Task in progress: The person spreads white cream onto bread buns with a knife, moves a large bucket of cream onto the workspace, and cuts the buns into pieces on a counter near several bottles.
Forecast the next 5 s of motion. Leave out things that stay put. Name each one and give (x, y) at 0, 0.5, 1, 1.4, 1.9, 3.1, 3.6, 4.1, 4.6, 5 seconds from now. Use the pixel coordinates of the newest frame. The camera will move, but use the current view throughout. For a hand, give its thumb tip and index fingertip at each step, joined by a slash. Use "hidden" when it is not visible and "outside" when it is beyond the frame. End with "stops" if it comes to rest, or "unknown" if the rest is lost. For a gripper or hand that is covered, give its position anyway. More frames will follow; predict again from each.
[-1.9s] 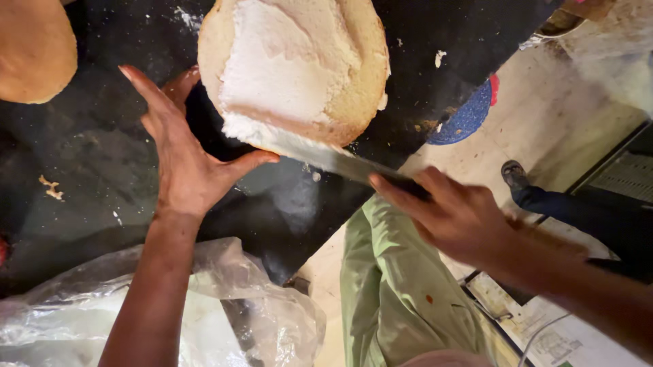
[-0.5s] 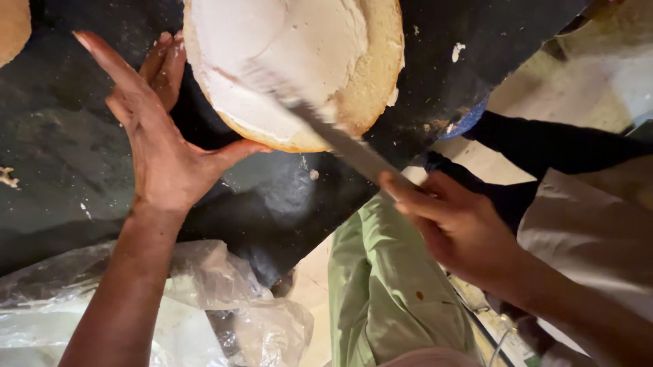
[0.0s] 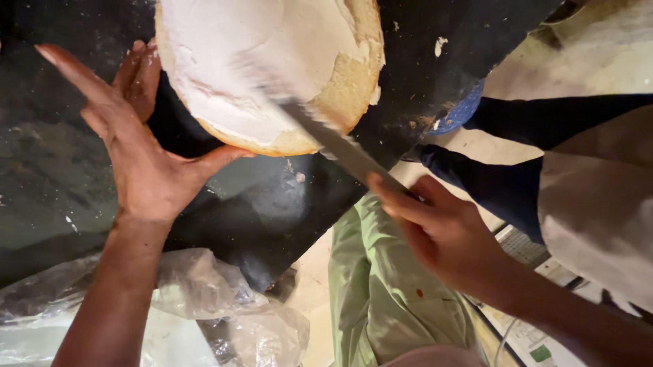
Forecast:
long knife with wooden handle: (337, 145) (327, 119) (338, 138) (316, 172) (264, 42) (257, 21) outside (287, 59) (279, 87) (212, 102)
left hand: (242, 150)/(73, 97) (240, 153)/(64, 98) (247, 153)/(67, 91) (242, 160)/(66, 82) (167, 130)/(49, 108) (180, 159)/(118, 176) (186, 155)/(124, 170) (180, 155)/(121, 171) (164, 157)/(124, 165) outside
right hand: (388, 211)/(362, 168) (414, 192)/(388, 157) (411, 198)/(388, 163) (385, 211)/(359, 196) (355, 86)/(333, 73) (336, 25)/(291, 26) outside (348, 82)/(331, 83) (336, 90)/(311, 85) (295, 102)/(261, 99)

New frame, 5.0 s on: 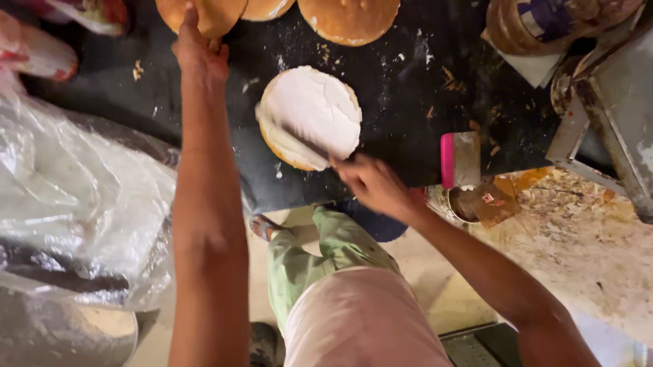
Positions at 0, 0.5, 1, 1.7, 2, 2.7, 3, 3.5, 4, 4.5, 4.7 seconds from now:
long knife with wooden handle: (311, 148) (420, 145) (373, 113) (354, 105) (369, 101) (363, 128) (361, 112) (493, 183) outside outside outside
golden bun top half: (202, 10) (269, 77) (307, 118) (307, 111) (305, 108) (313, 98) (313, 98) (313, 98) (313, 98) (313, 98) (323, 109)
tray covered with clear plastic: (77, 199) (77, 199) (77, 199) (77, 199) (77, 199) (77, 199) (91, 168) (213, 124) outside outside outside
left hand: (198, 12)/(199, 25) (262, 118)/(238, 95) (282, 142)/(271, 113) (289, 122)/(267, 86) (307, 122)/(293, 92) (162, 198)/(92, 204) (97, 235)/(95, 233) (218, 192)/(219, 195) (616, 91)/(613, 76) (521, 137)/(528, 109) (346, 130)/(319, 127)
right hand: (346, 179)/(334, 165) (408, 168)/(410, 147) (346, 134)/(345, 114) (339, 126)/(350, 110) (353, 129)/(367, 105) (350, 140)/(352, 115) (350, 123)/(354, 96) (481, 192)/(502, 172) (634, 313)/outside (643, 278)/outside (617, 242)/(643, 215)

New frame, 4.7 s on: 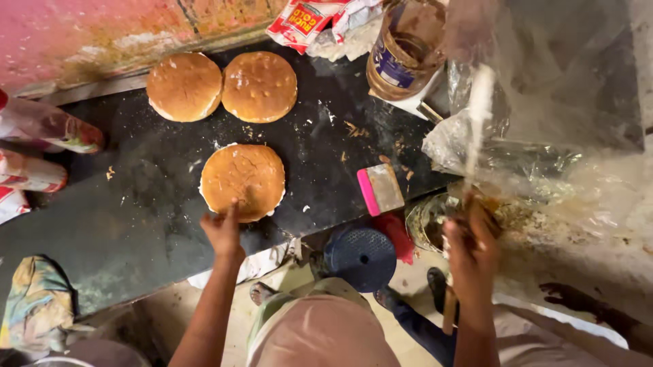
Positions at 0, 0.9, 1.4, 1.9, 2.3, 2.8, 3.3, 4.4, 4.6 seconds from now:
long knife with wooden handle: (467, 194) (386, 206) (415, 213) (400, 226) (233, 230) (218, 318) (262, 323) (239, 305) (234, 302)
golden bun top half: (243, 182) (182, 151) (34, 117) stops
scraper with pink handle: (380, 190) (380, 190) (380, 190) (394, 158) (332, 349) stops
left hand: (235, 193)/(218, 196) (152, 162)/(153, 148) (358, 213)/(348, 188) (390, 174)/(387, 161) (198, 334)/(185, 321) outside outside outside outside
right hand: (448, 221)/(463, 193) (372, 237)/(389, 201) (401, 249)/(416, 219) (392, 251)/(403, 223) (246, 252)/(235, 224) (235, 334)/(224, 311) (275, 340)/(267, 317) (214, 328)/(231, 295) (199, 332)/(217, 287)

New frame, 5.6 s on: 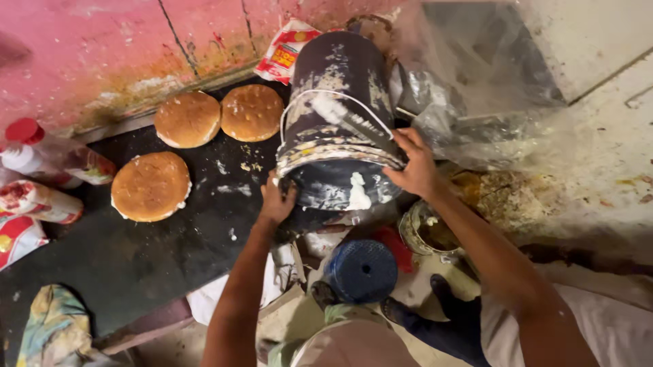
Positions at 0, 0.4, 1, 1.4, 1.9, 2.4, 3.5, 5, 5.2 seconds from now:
long knife with wooden handle: (383, 141) (385, 152) (242, 220) (246, 259) (224, 278) (269, 226) (328, 233) (281, 209) (281, 209)
golden bun top half: (151, 187) (151, 187) (151, 187) (151, 187) (151, 187) (151, 187) (117, 185) (153, 243) (157, 242)
large black bucket of cream: (340, 122) (339, 138) stops
left hand: (293, 187)/(283, 166) (296, 223)/(260, 183) (207, 290)/(218, 296) (198, 317)/(198, 322) (177, 326)/(178, 321) (241, 301)/(244, 303) (102, 212)/(87, 231) (161, 278)/(174, 284) (157, 279)/(173, 282)
right hand: (381, 168)/(386, 131) (377, 192)/(379, 175) (213, 243)/(215, 238) (244, 238)/(244, 240) (397, 196)/(402, 200) (251, 261)/(250, 250) (313, 266)/(312, 271) (203, 243)/(228, 248) (188, 240)/(202, 247)

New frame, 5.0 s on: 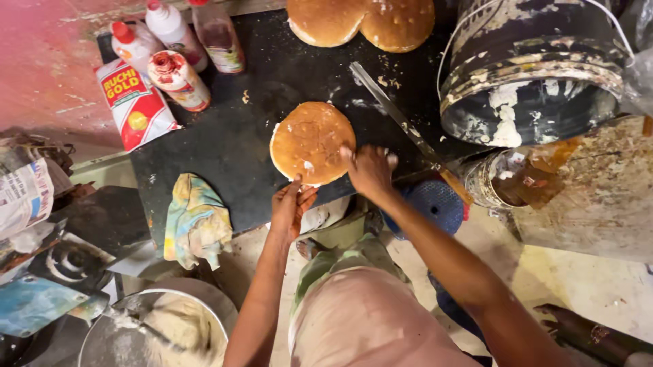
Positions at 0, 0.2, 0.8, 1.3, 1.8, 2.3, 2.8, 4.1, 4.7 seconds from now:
long knife with wooden handle: (410, 131) (410, 131) (410, 131) (410, 131) (394, 127) (342, 131) (324, 132) (367, 221) (384, 128)
golden bun top half: (313, 143) (313, 142) (322, 140) (322, 140) (294, 137) (313, 134) (323, 132) (320, 133) (318, 122)
left hand: (297, 177)/(306, 184) (294, 177)/(305, 183) (283, 179)/(310, 180) (278, 177)/(299, 182) (267, 148)/(249, 146) (284, 141)/(258, 129) (367, 145)/(342, 116) (352, 148)/(336, 119) (344, 126)/(291, 74)
right hand: (343, 151)/(357, 161) (336, 146)/(338, 154) (255, 140)/(257, 122) (539, 126)/(529, 131) (428, 178)/(432, 149) (374, 197)/(374, 171) (353, 199)/(347, 177) (403, 292)/(402, 277) (412, 196)/(414, 170)

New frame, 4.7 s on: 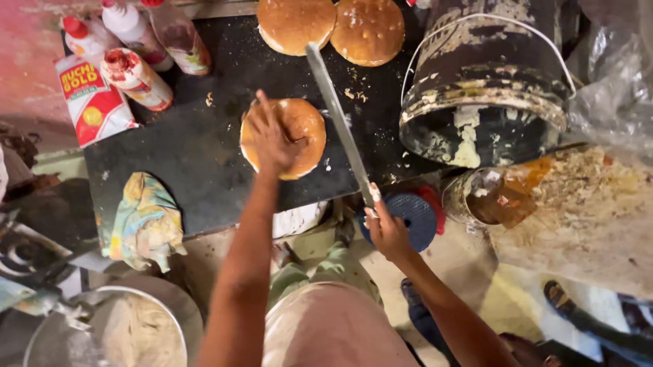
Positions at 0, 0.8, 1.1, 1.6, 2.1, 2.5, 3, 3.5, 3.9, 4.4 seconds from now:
long knife with wooden handle: (350, 148) (287, 133) (286, 135) (302, 149) (315, 162) (358, 192) (408, 152) (385, 169) (399, 178) (396, 171)
golden bun top half: (284, 138) (275, 130) (274, 131) (275, 132) (274, 131) (277, 129) (282, 127) (203, 150) stops
round cream-filled bun: (296, 20) (296, 20) (296, 20) (296, 20) (296, 20) (296, 20) (296, 20) (296, 20) (308, 48) (298, 64)
left hand: (310, 143)/(258, 90) (297, 162)/(246, 129) (298, 151)/(256, 124) (307, 127)/(276, 109) (312, 128)/(276, 110) (316, 127)/(277, 109) (328, 130)/(323, 109) (266, 131)/(243, 97) (293, 26)/(281, 47) (275, 78)/(266, 74)
right hand: (371, 216)/(374, 191) (342, 178)/(325, 160) (341, 179)/(323, 161) (356, 195)/(334, 174) (351, 196)/(332, 172) (416, 249)/(406, 230) (422, 228)/(424, 219) (410, 236)/(415, 218) (421, 255)/(428, 230) (416, 247)/(419, 233)

